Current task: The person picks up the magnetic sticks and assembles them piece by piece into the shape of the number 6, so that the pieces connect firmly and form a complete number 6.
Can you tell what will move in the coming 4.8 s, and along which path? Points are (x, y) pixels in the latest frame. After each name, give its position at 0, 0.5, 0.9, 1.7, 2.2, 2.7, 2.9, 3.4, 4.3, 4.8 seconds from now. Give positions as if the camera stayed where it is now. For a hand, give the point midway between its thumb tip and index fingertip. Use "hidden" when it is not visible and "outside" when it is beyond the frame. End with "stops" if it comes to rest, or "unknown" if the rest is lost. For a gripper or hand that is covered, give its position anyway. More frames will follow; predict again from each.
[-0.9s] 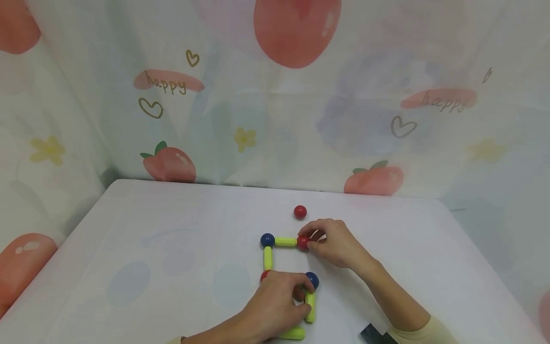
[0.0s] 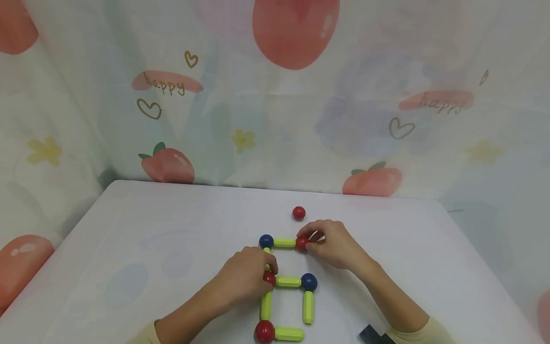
red magnetic ball: (299, 213) (299, 213) (299, 213) (304, 218) (312, 222) (321, 236) (322, 251) (319, 286) (318, 329) (317, 332)
right hand: (312, 241) (313, 241) (314, 221) (310, 218) (319, 220) (328, 236) (328, 251) (323, 288) (322, 331) (324, 331)

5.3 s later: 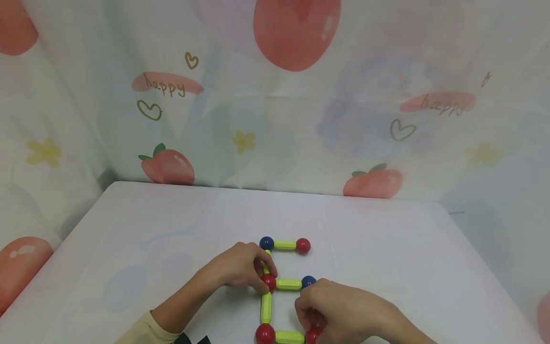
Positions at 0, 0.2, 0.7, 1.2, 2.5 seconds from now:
left hand: (283, 284) (283, 284) (283, 286) (280, 300) unknown
right hand: (317, 339) (317, 339) (314, 318) (316, 266) unknown

